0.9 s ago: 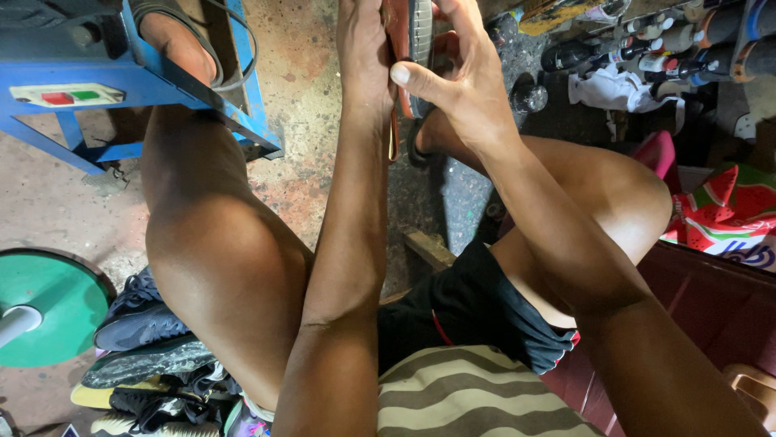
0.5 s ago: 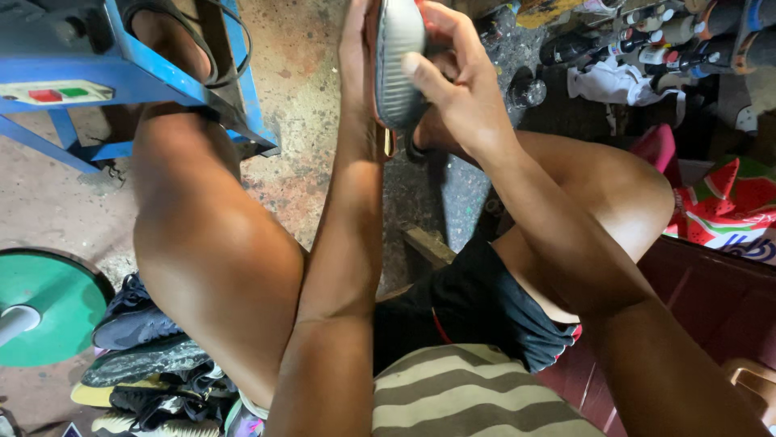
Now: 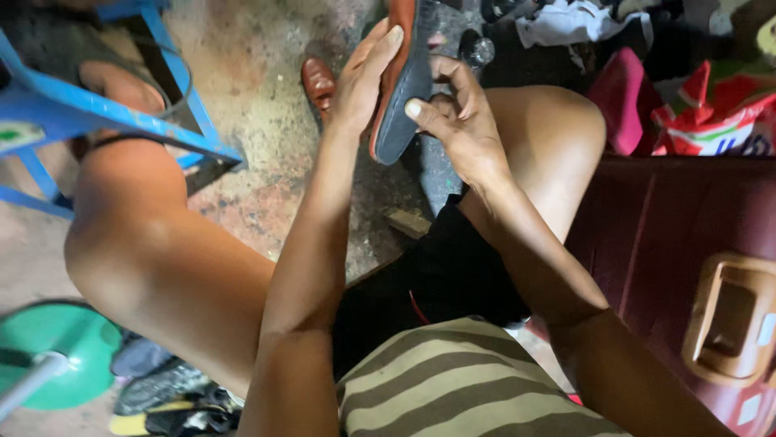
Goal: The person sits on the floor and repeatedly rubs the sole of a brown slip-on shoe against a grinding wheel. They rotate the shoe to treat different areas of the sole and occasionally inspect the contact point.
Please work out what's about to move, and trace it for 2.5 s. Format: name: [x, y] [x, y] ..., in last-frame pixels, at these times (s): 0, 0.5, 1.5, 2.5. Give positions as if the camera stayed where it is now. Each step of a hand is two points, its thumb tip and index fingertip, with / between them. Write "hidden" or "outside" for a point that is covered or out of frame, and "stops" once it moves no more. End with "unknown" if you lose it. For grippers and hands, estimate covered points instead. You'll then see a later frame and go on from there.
brown slip-on shoe with black sole: [401, 79] [455, 100] [444, 120] [447, 99]
left hand: [393, 36]/[418, 15] [475, 88]/[466, 81] [461, 101]/[440, 107] [426, 116]/[431, 96]
right hand: [410, 108]/[418, 66] [480, 124]/[449, 77] [464, 130]/[445, 78] [422, 159]/[482, 62]

